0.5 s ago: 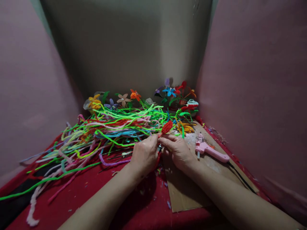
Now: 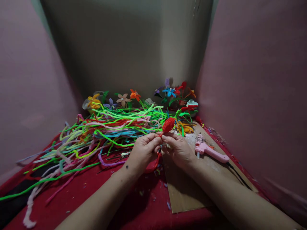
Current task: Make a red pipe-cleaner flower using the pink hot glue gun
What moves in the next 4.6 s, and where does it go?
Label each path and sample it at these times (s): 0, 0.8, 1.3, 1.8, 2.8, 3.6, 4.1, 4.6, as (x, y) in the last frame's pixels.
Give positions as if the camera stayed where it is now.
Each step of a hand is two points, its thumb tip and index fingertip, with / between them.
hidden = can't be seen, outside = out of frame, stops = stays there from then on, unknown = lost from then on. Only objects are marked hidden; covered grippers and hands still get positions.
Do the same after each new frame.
left hand: (162, 137)/(163, 144) (162, 144)/(160, 145) (157, 141)/(159, 141) (164, 138)/(164, 144) (162, 145)/(160, 140) (158, 141)/(161, 139) (164, 137)/(160, 143) (163, 138)/(166, 138)

